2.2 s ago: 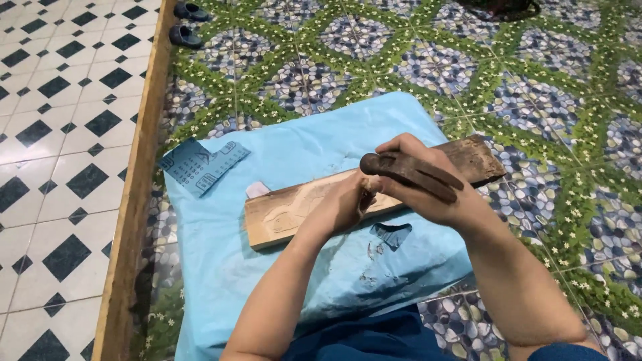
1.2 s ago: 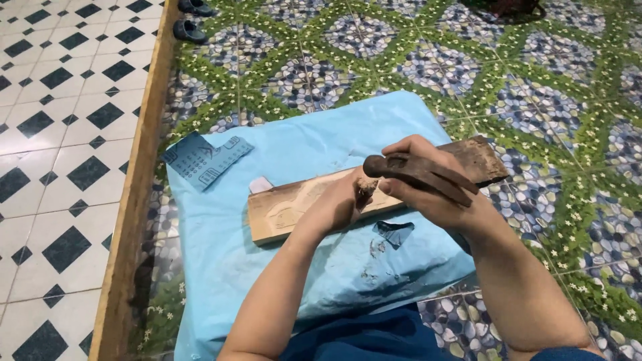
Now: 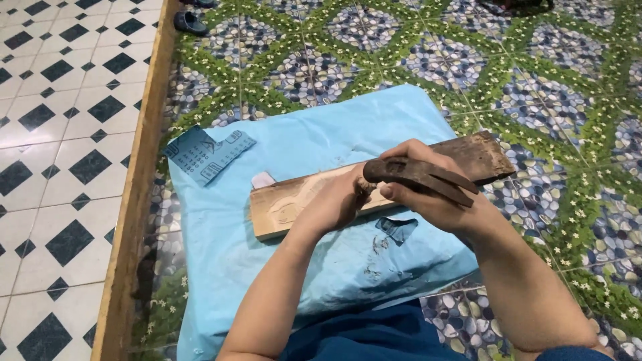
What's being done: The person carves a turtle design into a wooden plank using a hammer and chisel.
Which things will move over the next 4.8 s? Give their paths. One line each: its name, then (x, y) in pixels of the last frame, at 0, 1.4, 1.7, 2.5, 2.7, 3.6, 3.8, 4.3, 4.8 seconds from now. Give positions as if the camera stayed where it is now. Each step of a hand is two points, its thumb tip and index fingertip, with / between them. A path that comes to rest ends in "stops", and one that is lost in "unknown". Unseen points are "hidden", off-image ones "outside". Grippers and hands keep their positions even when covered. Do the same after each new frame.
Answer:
rusty claw hammer with dark handle: (419, 175) (396, 182) (402, 184) (398, 184) (382, 183) (375, 184) (372, 183) (379, 174) (368, 179)
wooden-handled chisel: (362, 190) (351, 196) (348, 198) (341, 202) (339, 203) (333, 208) (328, 207) (315, 201) (325, 205)
left hand: (377, 201)/(377, 177) (364, 206)/(356, 199) (360, 207)/(357, 194) (345, 205)/(355, 194) (342, 207)/(347, 200) (347, 211)/(342, 207) (341, 213)/(336, 208) (327, 211)/(325, 199) (334, 215)/(328, 212)
right hand: (382, 186)/(383, 158) (360, 194)/(359, 167) (368, 194)/(368, 165) (375, 210)/(371, 169) (358, 210)/(350, 174) (345, 203)/(337, 188) (348, 200)/(341, 178) (348, 191)/(347, 166) (333, 197)/(331, 171)

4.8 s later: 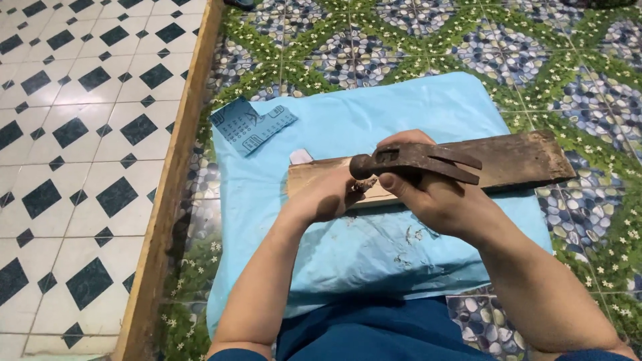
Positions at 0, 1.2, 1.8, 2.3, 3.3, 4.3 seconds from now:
rusty claw hammer with dark handle: (414, 160) (428, 129) (425, 107) (432, 102) (465, 104) (473, 106)
wooden-handled chisel: (360, 186) (349, 148) (358, 148) (366, 149) (386, 147) (398, 150)
left hand: (368, 197)/(362, 193) (362, 133)/(362, 136) (376, 138)/(372, 143) (383, 136)/(380, 140) (408, 136)/(403, 141) (417, 141)/(414, 139)
right hand: (375, 176)/(375, 149) (374, 99)/(382, 119) (374, 78)/(380, 90) (385, 63)/(390, 78) (413, 80)/(424, 96) (426, 79)/(428, 100)

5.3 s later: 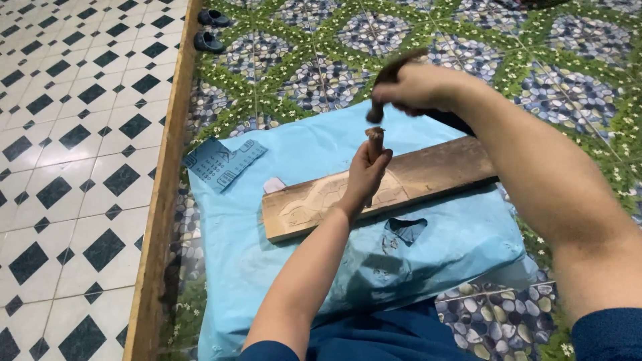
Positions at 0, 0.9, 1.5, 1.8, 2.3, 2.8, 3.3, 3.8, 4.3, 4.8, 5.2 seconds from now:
rusty claw hammer with dark handle: (426, 108) (436, 109) (443, 113) (442, 115) (443, 111) (447, 110) (453, 114) (460, 118) (472, 115) (474, 133) (469, 132)
wooden-handled chisel: (373, 162) (381, 160) (381, 157) (383, 159) (384, 157) (382, 158) (384, 157) (387, 159) (376, 155) (374, 158) (376, 168)
left hand: (389, 154)/(387, 151) (396, 149)/(392, 151) (397, 150)/(395, 144) (400, 151)/(397, 144) (400, 148)/(397, 145) (400, 149)/(395, 146) (401, 152)/(394, 146) (407, 151)/(399, 148) (390, 138)/(383, 131) (389, 152)/(385, 144) (396, 160)/(386, 162)
right hand: (377, 105)/(391, 119) (389, 96)/(402, 111) (393, 101)/(405, 117) (393, 101)/(404, 116) (395, 86)/(413, 108) (392, 85)/(418, 110) (395, 97)/(414, 116) (405, 108)/(416, 117) (428, 77)/(431, 93) (426, 102)/(432, 118) (409, 102)/(433, 126)

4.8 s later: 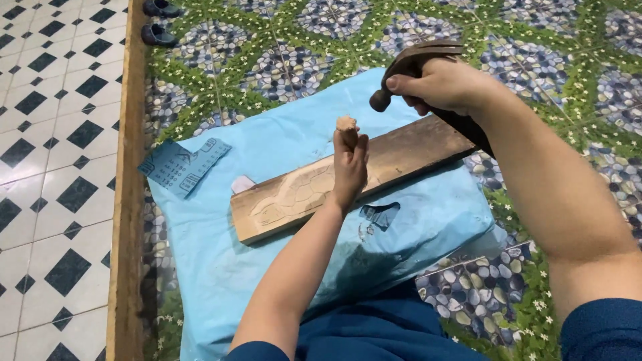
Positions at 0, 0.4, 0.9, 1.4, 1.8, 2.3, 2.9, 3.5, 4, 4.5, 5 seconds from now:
rusty claw hammer with dark handle: (443, 111) (438, 111) (447, 112) (444, 122) (413, 116) (404, 125) (445, 116) (481, 193) (491, 197) (492, 194) (491, 180)
wooden-handled chisel: (348, 146) (350, 157) (356, 162) (351, 162) (342, 164) (344, 166) (356, 158) (393, 167) (405, 163) (405, 161) (409, 158)
left hand: (362, 138)/(357, 131) (369, 146)/(360, 149) (371, 152)/(364, 156) (365, 155)/(364, 158) (361, 150)/(360, 164) (364, 156)/(362, 167) (387, 153)/(377, 161) (414, 150)/(403, 165) (423, 148)/(414, 162) (424, 148)/(411, 164) (423, 157)/(418, 148)
right hand: (393, 84)/(401, 100) (375, 85)/(402, 108) (358, 117)/(361, 118) (338, 129)/(373, 131) (327, 130)/(359, 124) (319, 137)/(343, 127) (424, 135)/(416, 116) (476, 178)/(481, 162) (485, 179)/(490, 167) (484, 174)/(487, 159) (489, 147)/(492, 139)

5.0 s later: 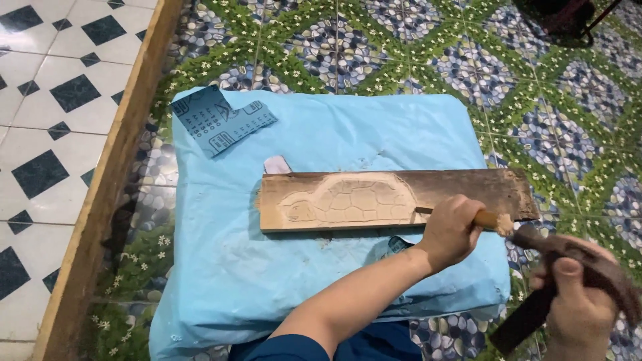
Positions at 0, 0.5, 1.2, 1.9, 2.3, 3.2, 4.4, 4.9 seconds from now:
rusty claw hammer with dark handle: (554, 281) (565, 271) outside outside outside outside outside (633, 220)
wooden-handled chisel: (466, 217) (466, 214) (447, 181) (429, 195) (425, 193) (430, 199) (432, 198) (420, 189)
left hand: (481, 221)/(482, 211) (473, 221)/(479, 210) (458, 192)/(452, 178) (457, 201)/(437, 191) (445, 204)/(430, 198) (453, 215)/(435, 209) (433, 211)/(440, 199) (420, 198)/(422, 191)
right hand: (572, 250)/(568, 238) (570, 246)/(576, 235) (534, 175)/(533, 156) (479, 170)/(482, 161) (479, 162)/(480, 154) (471, 175)/(479, 161) (502, 187)/(504, 166) (490, 206)/(490, 187)

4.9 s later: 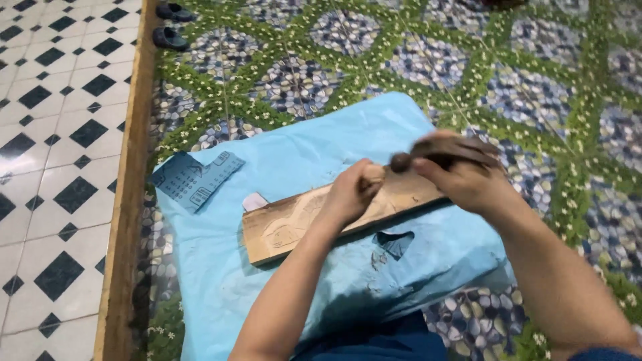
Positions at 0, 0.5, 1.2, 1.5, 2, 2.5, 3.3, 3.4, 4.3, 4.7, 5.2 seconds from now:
rusty claw hammer with dark handle: (449, 152) (354, 313) (259, 323) stops
wooden-handled chisel: (371, 178) (327, 303) (282, 296) (291, 302) (294, 309) (296, 308) (332, 271) (323, 275) (344, 268) (335, 269) (283, 269)
small blue sandpaper scrap: (395, 243) (395, 243) (388, 234) (390, 237) (320, 227) (320, 213) (305, 224) (309, 209) (316, 200) (323, 197) (328, 219)
left hand: (374, 185)/(373, 178) (338, 312)/(340, 302) (315, 295)/(301, 274) (309, 305)/(308, 299) (311, 314)/(311, 297) (312, 316)/(313, 300) (343, 272)/(341, 267) (343, 274)/(340, 272) (360, 277)/(358, 269) (353, 262)/(351, 266) (293, 255)/(284, 252)
right hand: (431, 173)/(428, 156) (382, 304)/(360, 272) (390, 241)/(390, 219) (406, 238)/(396, 226) (327, 236)/(324, 202) (323, 219)/(316, 213) (310, 232)/(304, 228) (314, 216)/(308, 212) (325, 204)/(321, 201) (328, 201)/(330, 198) (327, 229)/(323, 224)

